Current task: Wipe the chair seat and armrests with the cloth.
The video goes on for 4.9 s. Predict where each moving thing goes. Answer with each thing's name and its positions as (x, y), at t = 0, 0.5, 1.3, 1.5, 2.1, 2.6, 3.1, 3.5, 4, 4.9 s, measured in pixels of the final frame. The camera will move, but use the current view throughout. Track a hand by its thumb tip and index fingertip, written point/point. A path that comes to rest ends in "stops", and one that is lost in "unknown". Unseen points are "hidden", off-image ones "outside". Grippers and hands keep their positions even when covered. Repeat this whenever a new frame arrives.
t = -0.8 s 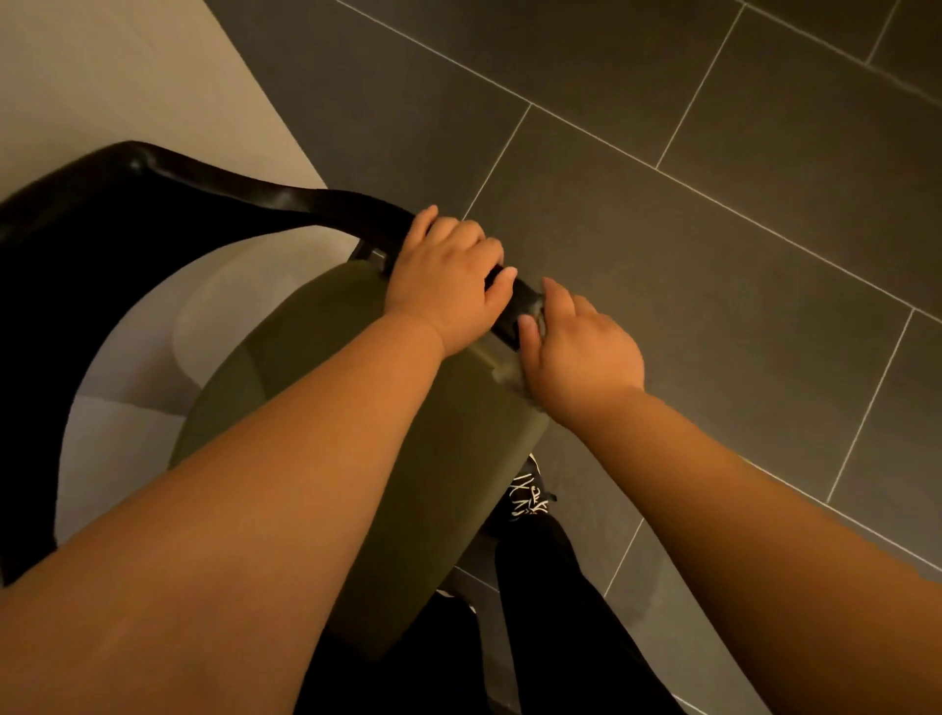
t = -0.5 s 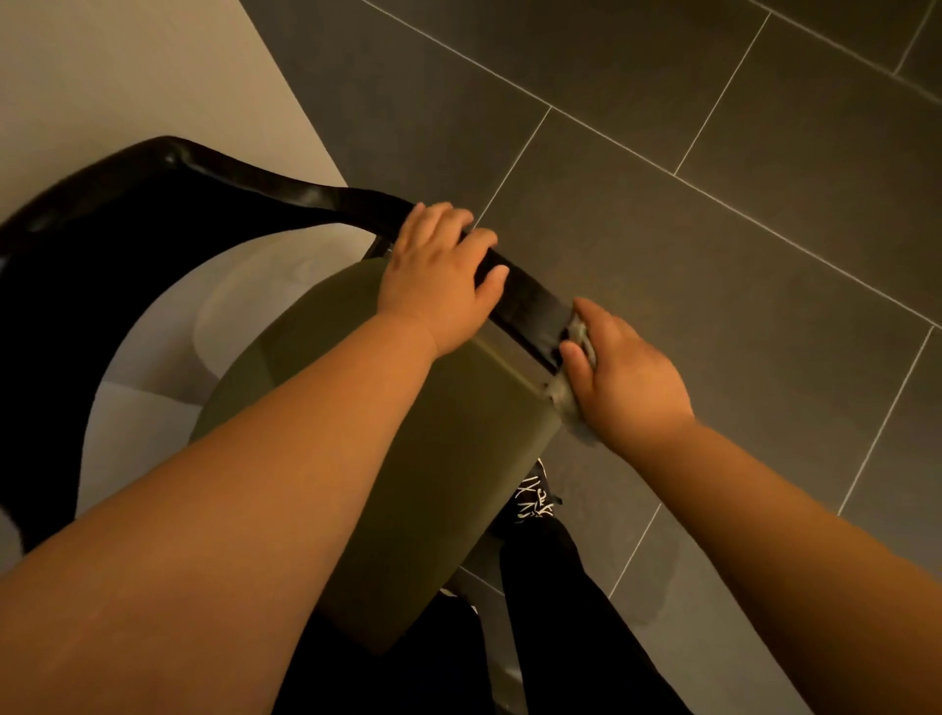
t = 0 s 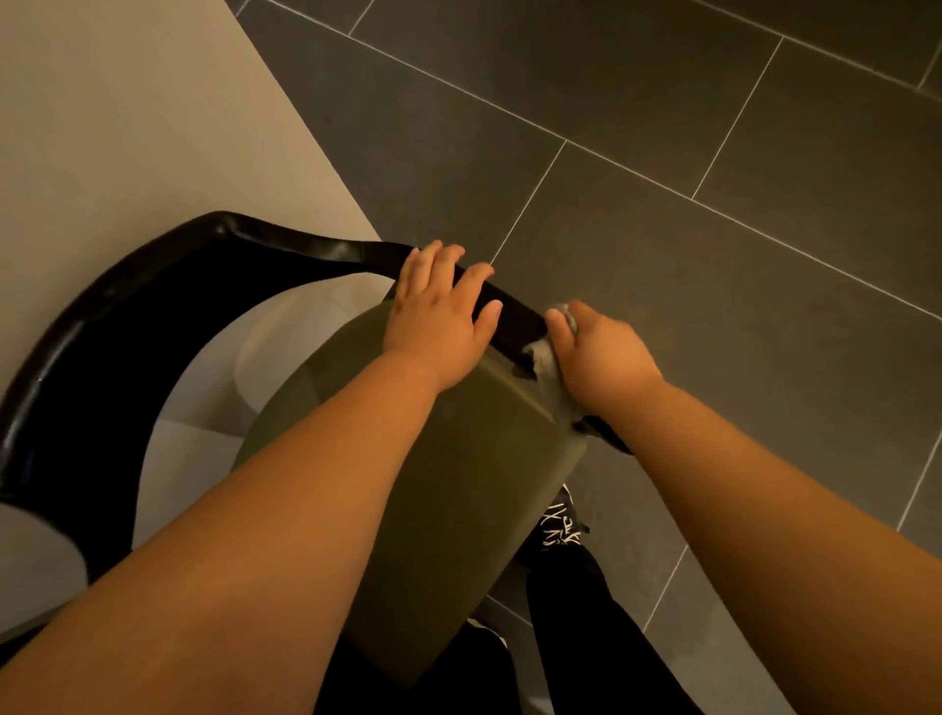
small crumpled gray cloth: (551, 366) (539, 351) (400, 296) (279, 266) outside hidden hidden hidden hidden hidden
left hand: (489, 299)/(482, 268) (481, 357)/(467, 288) (268, 423)/(251, 389) (64, 468)/(63, 424) outside unknown
right hand: (551, 315)/(558, 325) (534, 299)/(556, 309) (356, 279)/(398, 244) (172, 234)/(242, 196) outside unknown

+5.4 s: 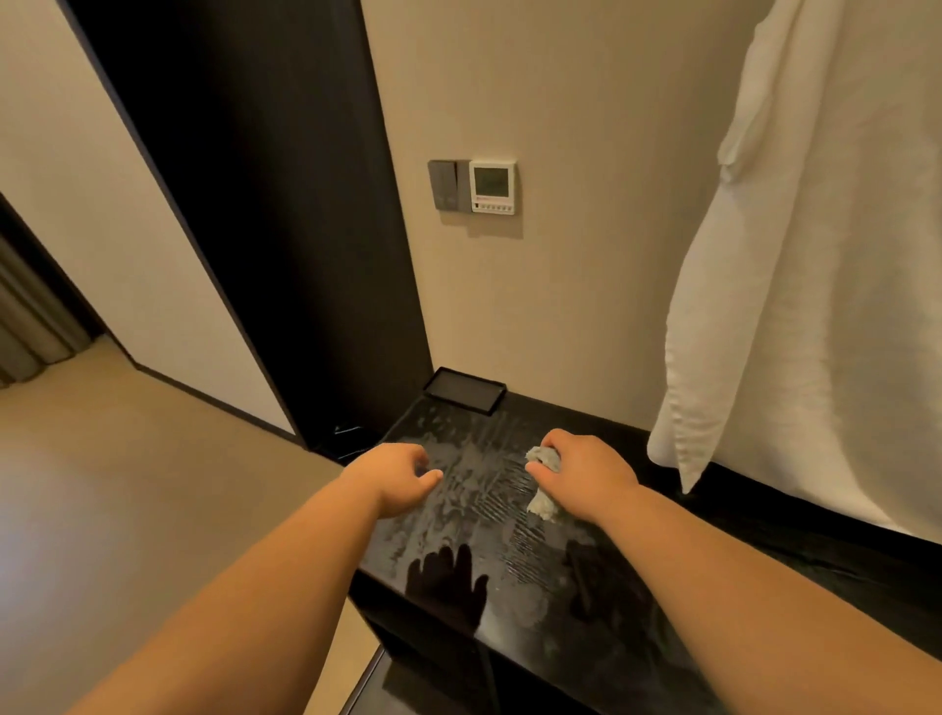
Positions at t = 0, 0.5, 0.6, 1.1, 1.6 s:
small crumpled gray cloth: (543, 482) (502, 445) (494, 442) (463, 410) (465, 390)
left hand: (441, 470)/(424, 463) (419, 445)/(404, 441) (415, 439)/(402, 436) (416, 391)/(413, 389) (435, 380)/(434, 384)
right hand: (528, 460)/(544, 450) (488, 426)/(501, 422) (480, 423)/(494, 419) (451, 393)/(467, 394) (456, 373)/(470, 376)

